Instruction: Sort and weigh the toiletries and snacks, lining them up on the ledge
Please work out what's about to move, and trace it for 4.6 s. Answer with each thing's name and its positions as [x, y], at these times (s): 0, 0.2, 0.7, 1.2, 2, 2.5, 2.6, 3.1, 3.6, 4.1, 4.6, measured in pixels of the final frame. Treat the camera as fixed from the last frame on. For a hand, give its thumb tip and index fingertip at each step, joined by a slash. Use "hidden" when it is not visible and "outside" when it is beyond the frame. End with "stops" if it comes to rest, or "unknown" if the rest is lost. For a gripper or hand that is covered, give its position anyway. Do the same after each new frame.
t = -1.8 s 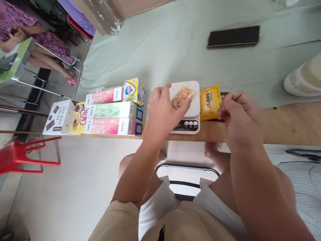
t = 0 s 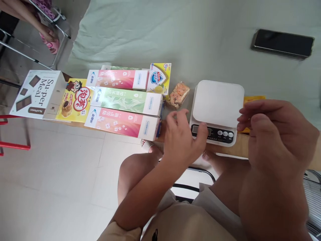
yellow soap packet: [252, 107] [252, 107] [256, 111] [257, 113] [233, 104] [229, 104] [229, 104] [212, 115] [173, 120] stops
left hand: [203, 123]/[189, 113] [208, 119]/[195, 108] [248, 132]/[240, 126] [240, 130]/[235, 128] [215, 125]/[210, 113] [224, 133]/[218, 114] [225, 133]/[217, 115] [205, 149]/[201, 156] [190, 172]/[178, 192] [220, 164]/[209, 175] [320, 182]/[292, 144]

